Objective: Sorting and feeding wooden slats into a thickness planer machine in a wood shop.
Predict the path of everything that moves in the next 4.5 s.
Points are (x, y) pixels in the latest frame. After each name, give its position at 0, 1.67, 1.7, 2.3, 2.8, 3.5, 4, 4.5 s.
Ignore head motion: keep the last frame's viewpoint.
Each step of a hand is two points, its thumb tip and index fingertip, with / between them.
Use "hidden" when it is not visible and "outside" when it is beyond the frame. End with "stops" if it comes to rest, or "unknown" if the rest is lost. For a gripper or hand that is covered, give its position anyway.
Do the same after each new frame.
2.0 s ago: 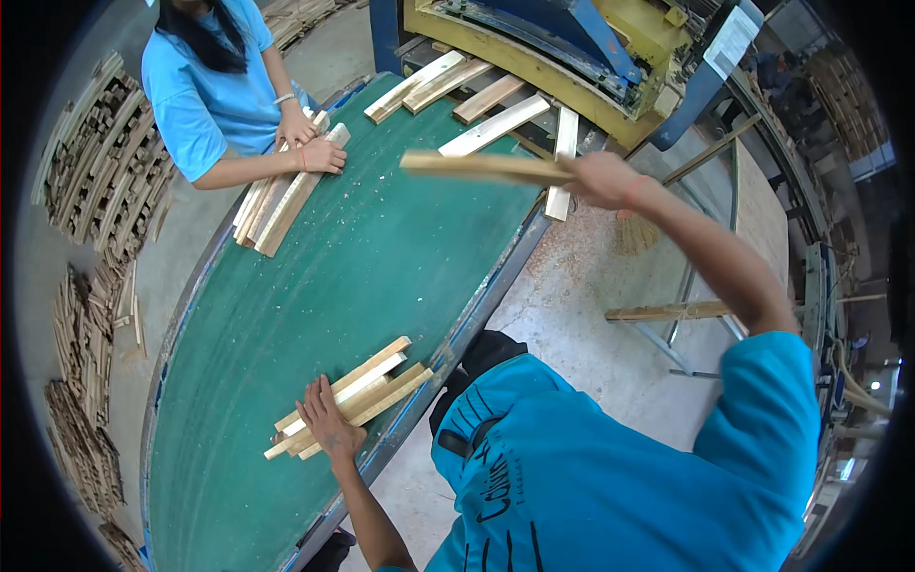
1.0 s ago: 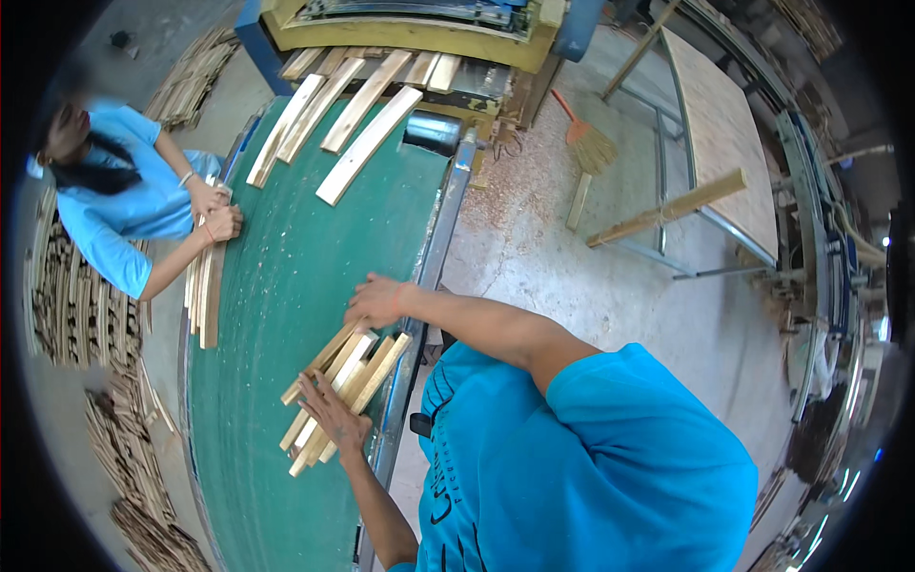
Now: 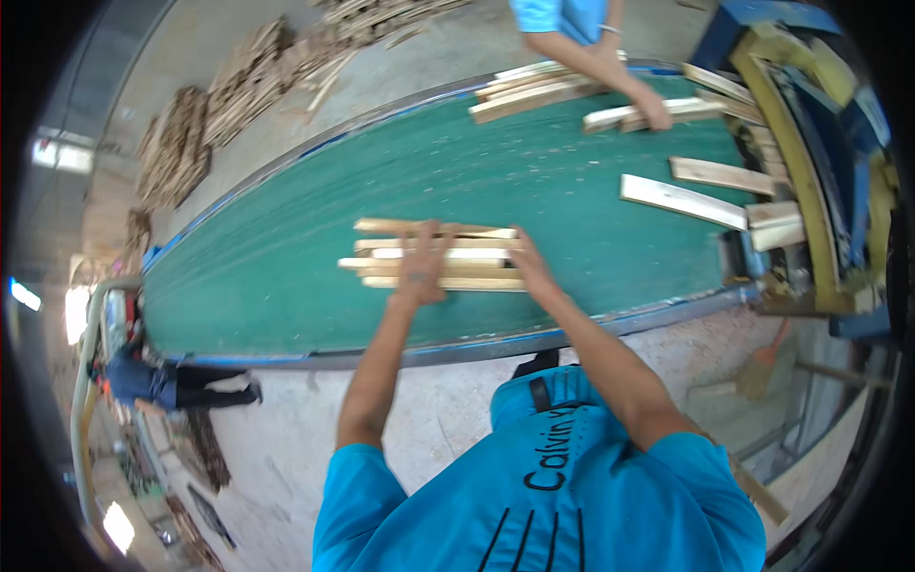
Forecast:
yellowish wooden slat: (714, 398) (714, 398) (718, 387) (695, 379) (722, 387) (670, 298) (703, 297) (695, 265)
left hand: (438, 291)/(452, 226) (650, 426)/(667, 387) (648, 425)/(666, 387) (650, 420)/(666, 383) (707, 418)/(707, 400) (649, 314)/(645, 309) (661, 257)/(673, 195) (650, 237)/(660, 212)
right hand: (505, 248)/(510, 227) (690, 389)/(688, 396) (690, 387)/(690, 397) (664, 395)/(661, 396) (716, 439)/(714, 419) (700, 335)/(696, 313) (714, 322)/(712, 312) (701, 284)/(704, 272)

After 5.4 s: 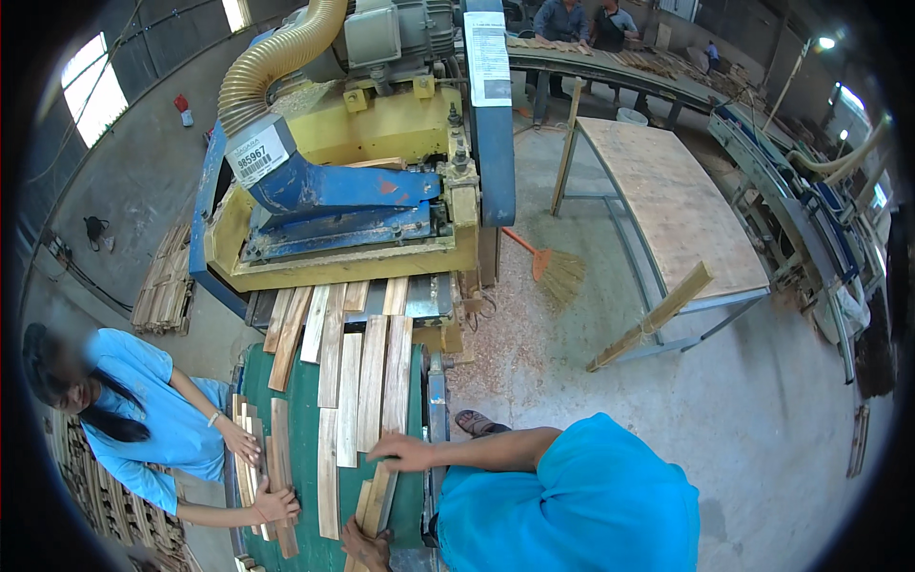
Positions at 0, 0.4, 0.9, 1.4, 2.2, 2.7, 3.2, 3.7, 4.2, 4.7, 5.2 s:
yellowish wooden slat: (386, 503) (372, 542) (369, 548) (411, 519) (405, 525) (411, 529) (404, 534) (399, 549) (386, 550) stops
pair of pale wooden slats: (367, 515) (361, 542) (358, 545) (400, 514) (394, 522) (402, 525) (394, 531) (390, 547) (376, 548) (381, 551) (382, 552)
pale wooden slat: (397, 375) (397, 375) (397, 425) (395, 433) (400, 471) (402, 491) (392, 499) (388, 503) (362, 510) (369, 506) (371, 507)
pinkish wooden slat: (372, 382) (372, 382) (372, 382) (372, 382) (374, 465) (387, 489) (378, 508) (374, 515) (349, 522) (354, 529) (357, 519)
whitish wooden slat: (349, 399) (349, 399) (349, 399) (349, 399) (349, 399) (349, 399) (349, 399) (349, 399) (349, 399) (334, 540) (335, 545)
long pale wooden slat: hidden (338, 337) (338, 337) (338, 337) (338, 337) (338, 337) (338, 337) (340, 401) (320, 423) (321, 435) (342, 439)
left hand: (386, 530)/(348, 516) (392, 522)/(356, 517) (386, 529)/(349, 527) (423, 501)/(391, 494) (412, 530)/(379, 508) (408, 531)/(386, 517) (412, 535)/(368, 519) (407, 550)/(365, 532) (398, 532)/(356, 512) (398, 534)/(362, 515) (405, 538)/(354, 511)
right hand: (387, 470)/(372, 460) (379, 489)/(363, 479) (424, 424)/(376, 419) (405, 442)/(398, 435) (392, 443)/(371, 440) (403, 468)/(389, 468) (382, 508)/(374, 502) (359, 464)/(340, 461) (362, 469)/(362, 468) (366, 492)/(358, 487) (374, 442)/(354, 443)

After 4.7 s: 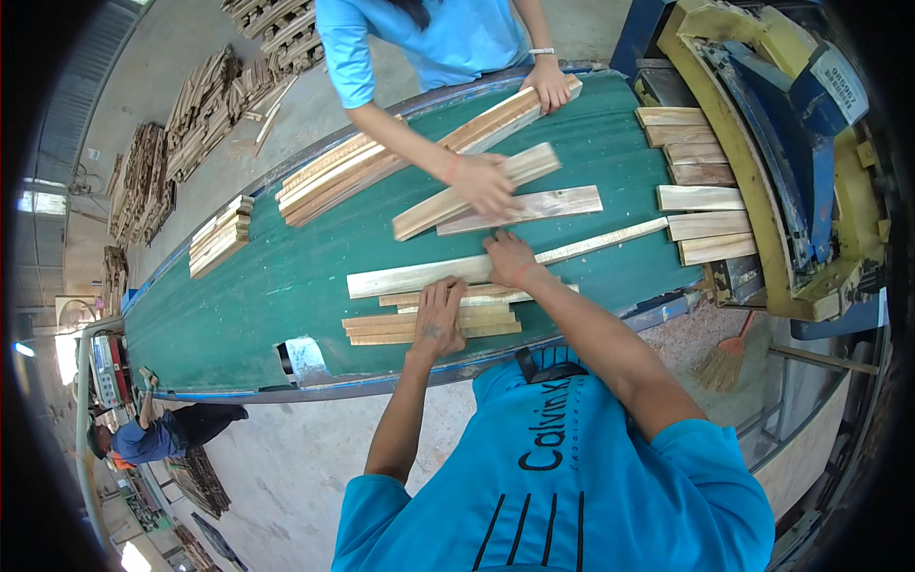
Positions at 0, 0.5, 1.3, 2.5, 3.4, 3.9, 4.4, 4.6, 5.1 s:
pale wooden slat: (489, 299) (486, 300) (469, 296) hidden hidden hidden hidden hidden hidden
pinkish wooden slat: (450, 293) (464, 290) (464, 281) hidden hidden hidden hidden hidden hidden
whitish wooden slat: (422, 276) (424, 285) (438, 264) hidden hidden hidden hidden hidden hidden
long pale wooden slat: (598, 240) (577, 249) (480, 256) hidden hidden hidden hidden hidden hidden
pair of pale wooden slats: (712, 236) (712, 236) (712, 236) (697, 248) (659, 268) (638, 278) (624, 280) (626, 277) (610, 279)
whitish wooden slat: (701, 199) (701, 199) (701, 199) (701, 199) (672, 242) (653, 271) (637, 270) (638, 267) (618, 268)
left hand: (455, 329)/(463, 283) (450, 334)/(463, 271) (452, 325)/(464, 262) (633, 283)/(646, 222) (584, 285)/(593, 244) (568, 292)/(576, 251) (557, 294)/(564, 262) (559, 294)/(568, 266) (548, 298)/(558, 271)
right hand: (490, 270)/(490, 257) (560, 263)/(548, 239) (541, 268)/(547, 245) (652, 283)/(656, 251) (627, 246)/(626, 219) (613, 217)/(614, 194) (596, 251)/(592, 240) (651, 242)/(647, 223) (681, 224)/(680, 207)

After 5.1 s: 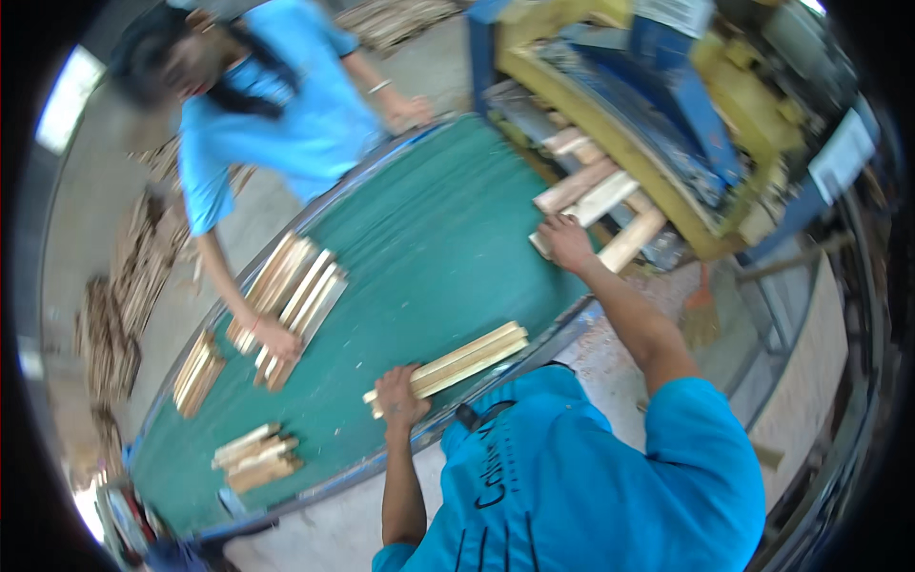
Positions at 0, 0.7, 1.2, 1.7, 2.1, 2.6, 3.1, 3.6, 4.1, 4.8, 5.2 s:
pair of pale wooden slats: (450, 373) (426, 383) (375, 375) (335, 380) (327, 384) (327, 384) hidden hidden hidden hidden hidden
whitish wooden slat: (445, 365) (416, 376) (369, 368) (330, 373) (321, 378) (321, 378) hidden hidden hidden hidden hidden
cream wooden slat: (586, 212) (431, 355) (361, 361) (323, 367) (312, 371) (312, 371) hidden hidden hidden hidden hidden
pair of light wooden slats: hidden (622, 236) (622, 236) (624, 231) (559, 293) (537, 314) (518, 317) (504, 328) (490, 336) (484, 321) (482, 333)
reddish wooden slat: (575, 186) (575, 186) (575, 186) (575, 186) (575, 186) (592, 188) (517, 280) (499, 302) (488, 317) (475, 305) (475, 316)
left hand: (421, 397)/(419, 369) (437, 387)/(422, 347) (382, 393)/(359, 356) (395, 368)/(366, 327) (495, 350)/(473, 299) (474, 352)/(462, 335) (460, 355)/(429, 326) (456, 363)/(401, 335) (427, 355)/(393, 339) (430, 333)/(405, 307) (420, 345)/(392, 323)
right hand: (548, 249)/(539, 232) (514, 272)/(509, 269) (529, 289)/(520, 267) (603, 261)/(579, 221) (506, 336)/(482, 299) (554, 215)/(548, 203) (443, 318)/(441, 306) (455, 326)/(462, 316) (458, 357)/(442, 327) (523, 317)/(513, 288) (513, 326)/(515, 286)

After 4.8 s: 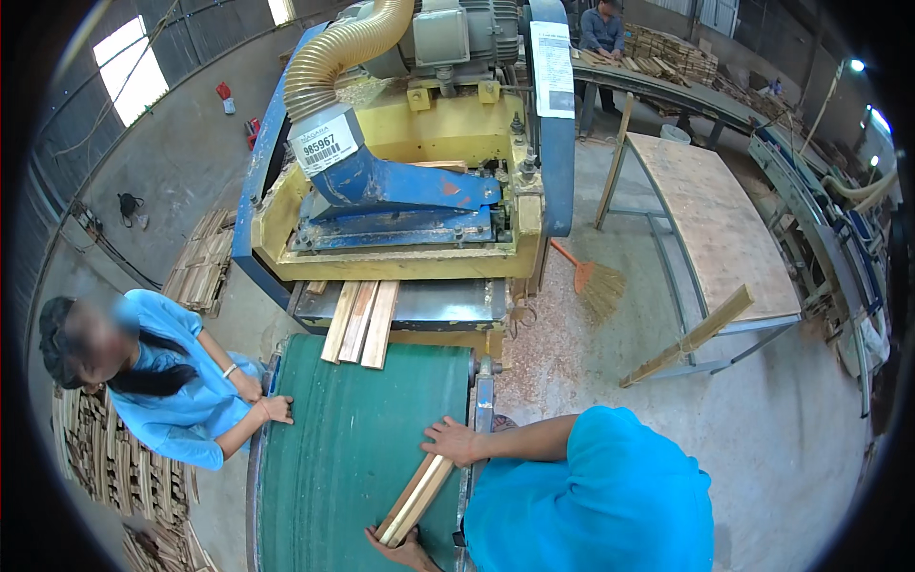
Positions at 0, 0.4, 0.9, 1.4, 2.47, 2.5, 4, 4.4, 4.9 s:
pair of light wooden slats: (420, 496) (427, 505) (425, 512) (424, 529) (425, 500) (426, 499) (409, 554) (409, 562) (417, 548)
reddish wooden slat: (406, 490) (413, 498) (410, 504) (411, 523) (411, 498) (412, 497) (395, 551) (394, 561) (402, 548)
light pinkish wooden slat: (379, 325) (379, 325) (384, 326) (383, 337) (401, 497) (402, 496) (386, 550) (385, 560) (393, 548)
left hand: (405, 528)/(372, 527) (408, 541)/(374, 544) (419, 554)/(381, 556) (403, 569)/outside (415, 534)/(369, 535) (415, 537)/(367, 537) outside outside outside
right hand: (455, 458)/(427, 447) (453, 472)/(424, 447) (402, 372)/(380, 359) (385, 405)/(369, 402) (420, 469)/(412, 451) (425, 457)/(419, 438) (445, 506)/(403, 504) (447, 519)/(400, 517) (449, 496)/(407, 499)

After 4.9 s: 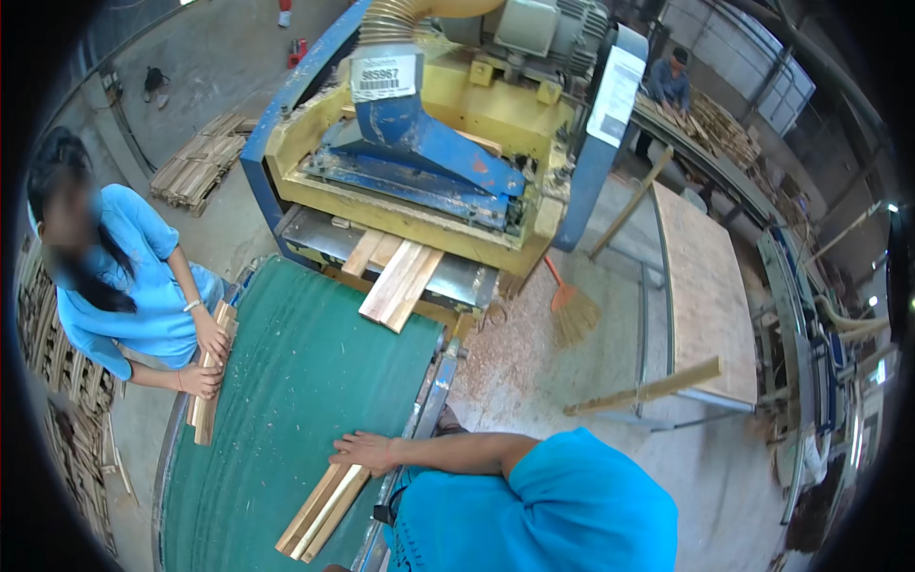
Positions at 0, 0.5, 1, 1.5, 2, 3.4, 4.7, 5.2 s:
pair of light wooden slats: (333, 512) (342, 503) (337, 506) (360, 483) (360, 486) (358, 464) (353, 472) (354, 482)
reddish wooden slat: (317, 508) (326, 498) (324, 501) (349, 477) (345, 479) (341, 463) (341, 469) (343, 475)
light pinkish wooden slat: (307, 505) (316, 494) (314, 497) (339, 474) (338, 477) (332, 461) (335, 466) (335, 470)
pair of streaked wooden slats: (400, 285) (400, 285) (395, 300) (337, 421) (326, 449) (323, 449) (323, 445) (328, 441)
pair of tan wooden slats: (372, 252) (372, 252) (372, 252) (372, 252) (357, 285) (326, 420) (309, 441) (314, 436)
left hand: outside (369, 509)/(317, 475) (360, 504)/(322, 481) (382, 471)/(343, 443) (378, 470)/(334, 441) (371, 442)/(328, 416) (380, 458)/(323, 434) (370, 470)/(328, 448)
right hand: (377, 468)/(334, 458) (379, 416)/(340, 394) (402, 344)/(364, 324) (327, 460)/(307, 445) (378, 295)/(346, 287) (339, 352)/(335, 346) (351, 416)/(338, 396) (386, 337)/(373, 330)

